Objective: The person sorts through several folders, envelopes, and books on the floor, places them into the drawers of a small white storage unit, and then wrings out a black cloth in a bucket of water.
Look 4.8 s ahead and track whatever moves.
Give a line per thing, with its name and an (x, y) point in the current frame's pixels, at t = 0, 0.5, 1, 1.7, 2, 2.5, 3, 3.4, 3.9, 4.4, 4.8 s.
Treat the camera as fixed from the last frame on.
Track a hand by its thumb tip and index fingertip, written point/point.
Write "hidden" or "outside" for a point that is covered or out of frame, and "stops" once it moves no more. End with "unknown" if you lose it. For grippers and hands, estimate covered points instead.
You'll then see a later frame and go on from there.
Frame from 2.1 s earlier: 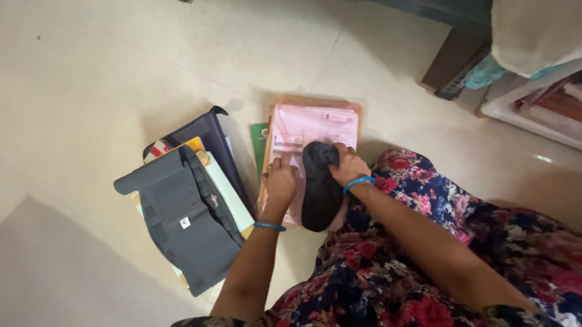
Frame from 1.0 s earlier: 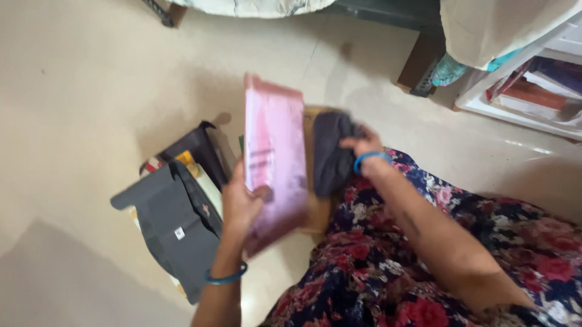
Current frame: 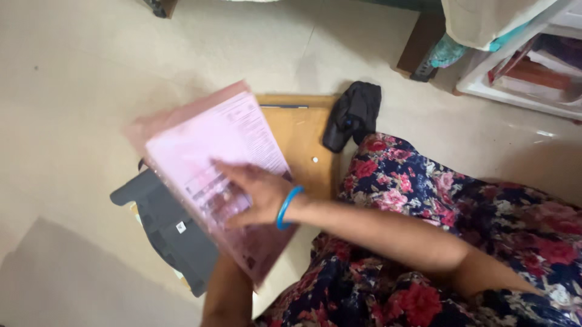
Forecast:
pink plastic document folder: (218, 177) (226, 204) (202, 209) (198, 201) (219, 191) (259, 174) (292, 193) (315, 207) (341, 223) (390, 225) (460, 228)
yellow envelope folders in plastic: (300, 145) (300, 145) (295, 159) (287, 114) (264, 138) (338, 143) (304, 157) (293, 164) (289, 167) (291, 127) (421, 100)
left hand: (259, 163)/(260, 155) (206, 215)/(210, 197) (186, 236)/(180, 222) (172, 210)/(179, 202) (229, 187)/(240, 173) (272, 138)/(300, 131) (263, 167)/(255, 173) (246, 179)/(263, 178) (247, 180)/(262, 175) (270, 178)/(259, 157) (360, 170)/(357, 149)
right hand: (229, 224)/(222, 159) (266, 199)/(281, 157) (317, 168)/(331, 157) (342, 135)/(335, 114) (331, 150)/(335, 117) (386, 148)/(381, 128) (337, 146)/(336, 123) (318, 151)/(319, 142) (314, 154)/(326, 145) (354, 135)/(344, 114) (500, 141)/(494, 106)

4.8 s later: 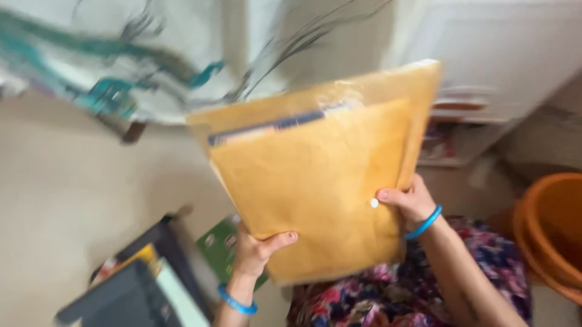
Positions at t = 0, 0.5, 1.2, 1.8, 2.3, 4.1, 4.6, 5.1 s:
pink plastic document folder: (387, 265) (477, 230) outside outside outside outside hidden hidden
yellow envelope folders in plastic: (318, 177) (535, 71) outside outside hidden outside hidden hidden
left hand: (294, 234)/(289, 220) (477, 78)/(469, 64) outside outside outside unknown
right hand: (378, 193)/(372, 171) outside outside outside outside outside unknown

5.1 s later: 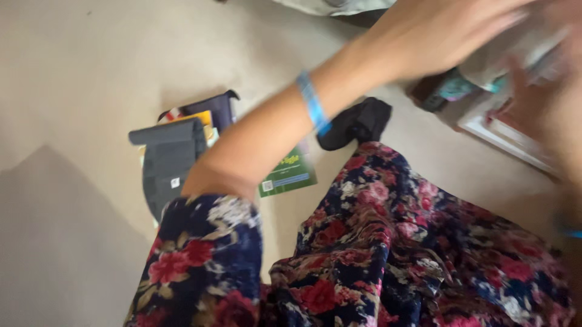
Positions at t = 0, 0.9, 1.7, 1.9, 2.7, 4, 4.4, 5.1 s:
black cloth: (356, 124) (376, 136) (364, 112) (360, 104) (362, 117) stops
green First Flight textbook: (288, 173) (302, 154) (315, 135) (311, 118) (326, 129) (350, 129) stops
stack of books topped with grey support belt: (171, 163) (171, 163) (171, 163) (171, 163) (171, 163) (255, 159) (276, 153) (280, 151)
purple zippered document case: (211, 109) (211, 109) (211, 109) (211, 109) (211, 109) (278, 91) (298, 86) (307, 85)
left hand: (447, 50)/(474, 19) (294, 168)/(273, 157) (293, 155)/(289, 130) (297, 141)/(289, 120) (308, 135)/(278, 123) (255, 162)/(230, 145) (273, 157)/(244, 139) (268, 149)/(248, 145)
right hand: (455, 86)/(468, 54) (368, 156)/(374, 140) (362, 109)/(358, 90) (368, 111)/(363, 83) (363, 136)/(368, 116) (303, 176)/(318, 162) (319, 167)/(329, 153) (319, 166)/(329, 138)

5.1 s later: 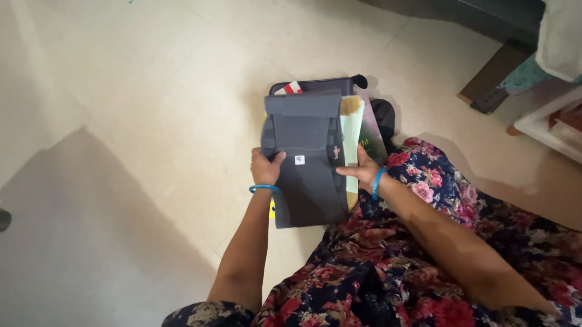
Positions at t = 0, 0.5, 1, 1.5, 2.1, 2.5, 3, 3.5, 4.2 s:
stack of books topped with grey support belt: (306, 159) (313, 164) (317, 166) (319, 171) (317, 176) (326, 169) (356, 122) (356, 130) (354, 116)
purple zippered document case: (323, 86) (323, 86) (323, 86) (323, 86) (323, 86) (323, 86) (323, 86) (323, 86) (288, 153)
left hand: (285, 154)/(264, 150) (286, 167)/(265, 159) (285, 160)/(276, 154) (290, 169)/(272, 165) (295, 175)/(281, 168) (300, 178)/(283, 159) (337, 120)/(322, 105) (290, 140)/(273, 133) (280, 172)/(273, 160)
right hand: (339, 172)/(349, 143) (338, 170)/(349, 140) (341, 169)/(350, 142) (339, 174)/(344, 154) (339, 173)/(353, 151) (346, 169)/(348, 153) (380, 125)/(386, 128) (377, 149)/(399, 114) (346, 196)/(318, 166)

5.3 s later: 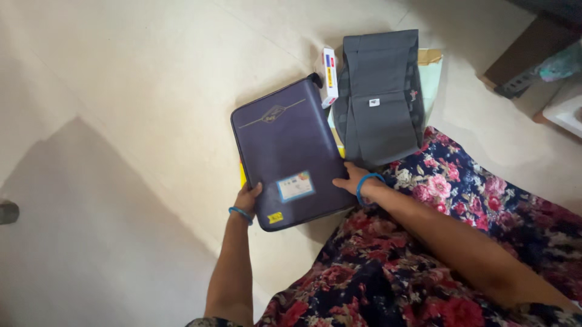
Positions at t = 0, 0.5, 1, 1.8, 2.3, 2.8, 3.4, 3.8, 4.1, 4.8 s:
purple zippered document case: (289, 154) (295, 155) (296, 155) outside outside (524, 204) outside stops
stack of books topped with white printed sheet: (242, 173) (242, 173) (242, 173) (242, 173) (242, 173) (242, 173) (288, 158) (300, 157) (305, 167) hidden
left hand: (259, 180)/(257, 175) (259, 173)/(244, 176) (261, 190)/(244, 177) (529, 141)/(539, 110) (480, 173)/(475, 137) (443, 163)/(431, 159) (283, 166)/(252, 158) (287, 173)/(288, 172) (303, 203)/(286, 181) unknown
right hand: (334, 180)/(345, 162) (332, 185)/(338, 168) (335, 182)/(342, 155) outside outside outside/(575, 237) (320, 179)/(332, 154) (334, 164)/(342, 156) (325, 168)/(321, 167) outside

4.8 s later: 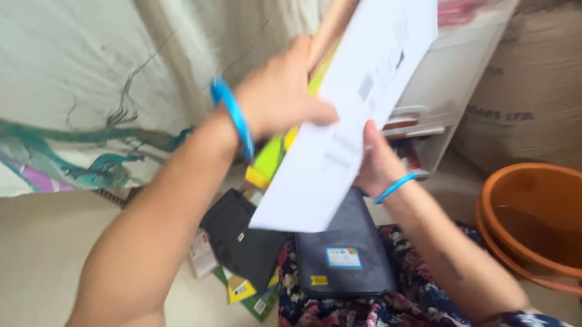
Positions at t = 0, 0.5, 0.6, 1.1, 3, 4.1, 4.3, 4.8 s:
purple zippered document case: (344, 247) (344, 247) (344, 247) (344, 247) (344, 247) (344, 247) (344, 247) (318, 234)
stack of books topped with white printed sheet: (350, 109) (449, 6) outside outside hidden hidden hidden hidden
left hand: (328, 114)/(316, 61) outside outside outside unknown
right hand: (369, 123)/(331, 121) outside outside outside unknown

